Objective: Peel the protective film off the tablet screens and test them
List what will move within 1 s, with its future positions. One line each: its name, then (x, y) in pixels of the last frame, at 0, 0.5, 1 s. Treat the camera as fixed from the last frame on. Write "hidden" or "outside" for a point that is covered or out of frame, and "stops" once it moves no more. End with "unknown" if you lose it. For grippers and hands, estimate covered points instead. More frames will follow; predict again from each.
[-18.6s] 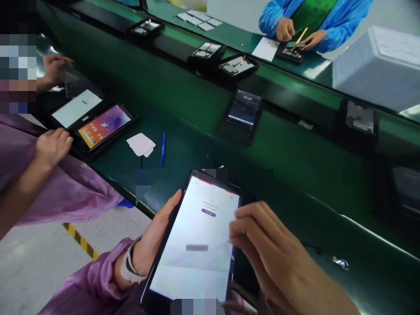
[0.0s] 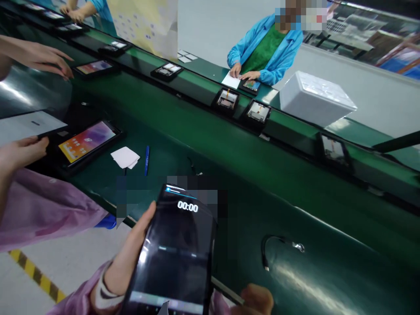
black cable with plug: (194, 168) (194, 168) (222, 203)

